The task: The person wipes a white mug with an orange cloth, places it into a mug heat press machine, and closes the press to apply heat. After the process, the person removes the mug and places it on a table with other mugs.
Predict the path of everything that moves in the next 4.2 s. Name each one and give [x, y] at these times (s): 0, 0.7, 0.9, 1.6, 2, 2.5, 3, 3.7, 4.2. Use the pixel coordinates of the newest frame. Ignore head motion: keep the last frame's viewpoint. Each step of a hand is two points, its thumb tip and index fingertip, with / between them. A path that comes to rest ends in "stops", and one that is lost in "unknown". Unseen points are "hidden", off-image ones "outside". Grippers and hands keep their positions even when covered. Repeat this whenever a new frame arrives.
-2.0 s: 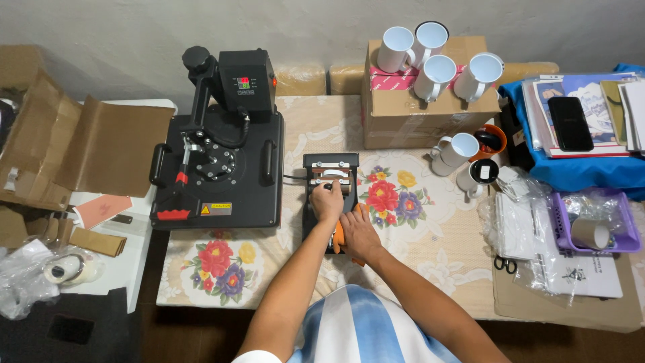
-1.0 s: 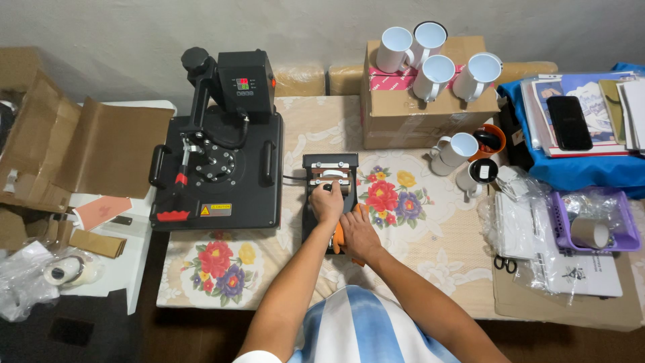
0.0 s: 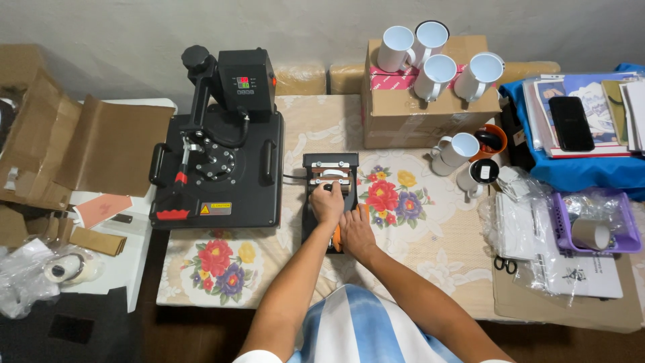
orange cloth: [339, 235] [338, 236] [337, 236] [339, 236] [340, 237] [363, 215] [340, 232] [351, 230] [358, 166]
black mug press lever: [328, 188] [327, 188] [327, 188] [328, 188] [328, 189] [327, 213] [329, 276] stops
left hand: [334, 183]/[335, 191] [334, 183]/[335, 191] [334, 183]/[335, 192] [335, 184]/[336, 192] [335, 183]/[335, 192] [335, 200]/[334, 220] [342, 291]/[341, 297] [348, 300]/[345, 286] [354, 299]/[349, 303]
right hand: [339, 243]/[343, 218] [339, 244]/[342, 217] [338, 244]/[342, 217] [338, 243]/[343, 217] [339, 244]/[344, 218] [339, 246]/[346, 219] [340, 241]/[346, 220] [352, 244]/[350, 236] [358, 172]/[363, 160]

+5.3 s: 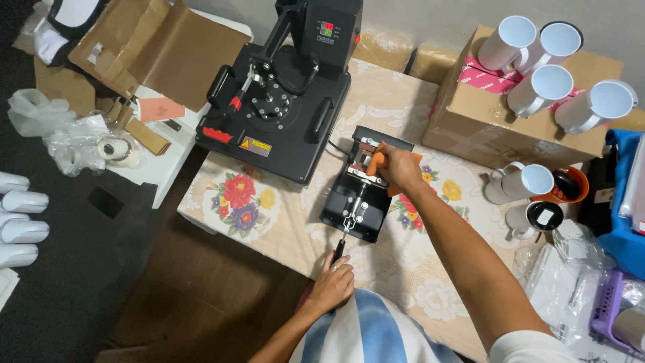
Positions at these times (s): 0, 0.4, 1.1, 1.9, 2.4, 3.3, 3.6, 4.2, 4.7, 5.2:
orange cloth: [383, 164] [427, 186] [458, 243] [463, 263] [481, 259] [210, 239] [131, 238] [13, 167] outside outside
white mug: [371, 161] [411, 184] [435, 236] [438, 265] [447, 241] [198, 239] [126, 238] [8, 166] outside outside
brown wrap sheet: hidden [403, 189] [421, 249] [447, 230] stops
left hand: [353, 277]/[350, 282] [351, 277]/[350, 282] [394, 269]/[391, 269] [394, 280]/[390, 279] [378, 287]/[376, 286] [228, 279]/[228, 279] [166, 301]/[169, 301] [114, 303]/[116, 307] [99, 289]/[99, 293] [91, 279]/[91, 282]
right hand: [388, 169]/[379, 156] [425, 195]/[427, 183] [449, 248]/[460, 237] [463, 268]/[469, 255] [474, 254]/[489, 237] [200, 236]/[198, 212] [124, 231]/[116, 216] [5, 160]/[0, 149] outside outside

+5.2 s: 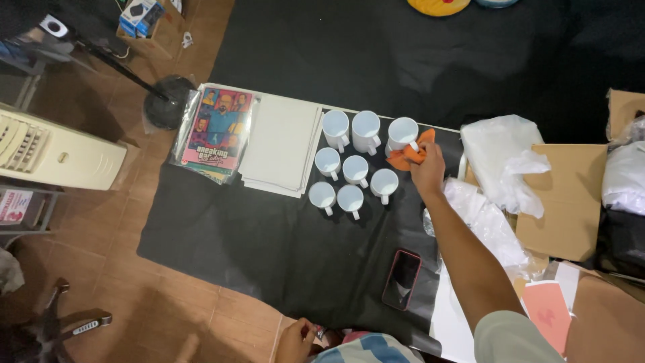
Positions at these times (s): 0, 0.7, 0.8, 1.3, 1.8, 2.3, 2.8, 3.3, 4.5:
orange cloth: [412, 153] [411, 160] [411, 160] [408, 163] [426, 178] [437, 306] outside outside outside
left hand: [315, 328]/[312, 334] [319, 325]/[313, 331] [319, 324]/[314, 330] [321, 324]/[317, 329] [318, 323]/[315, 329] [339, 327]/[335, 327] outside outside outside
right hand: [406, 157]/[418, 149] [413, 162]/[418, 146] [412, 159]/[415, 146] [412, 161]/[417, 146] [433, 180]/[445, 167] [472, 321]/[463, 302] outside outside outside

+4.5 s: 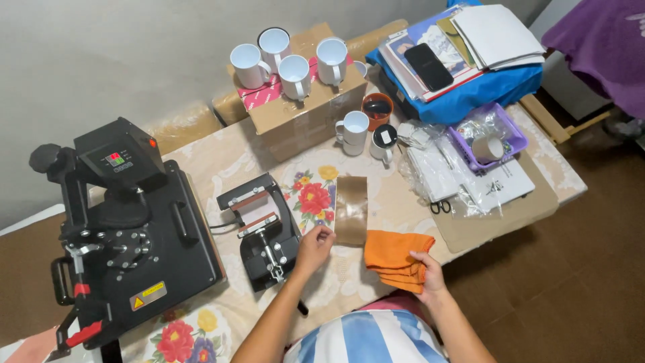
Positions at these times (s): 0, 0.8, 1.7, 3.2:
orange cloth: [397, 259] [441, 212] [396, 174] [404, 182]
white mug: [355, 127] [357, 131] [355, 208] [349, 214]
left hand: [333, 235]/[333, 237] [341, 134]/[341, 134] [351, 204]/[353, 214] [359, 230]/[351, 221]
right hand: [411, 254]/[402, 247] [452, 198]/[446, 196] [390, 184]/[382, 158] [360, 222]/[353, 211]

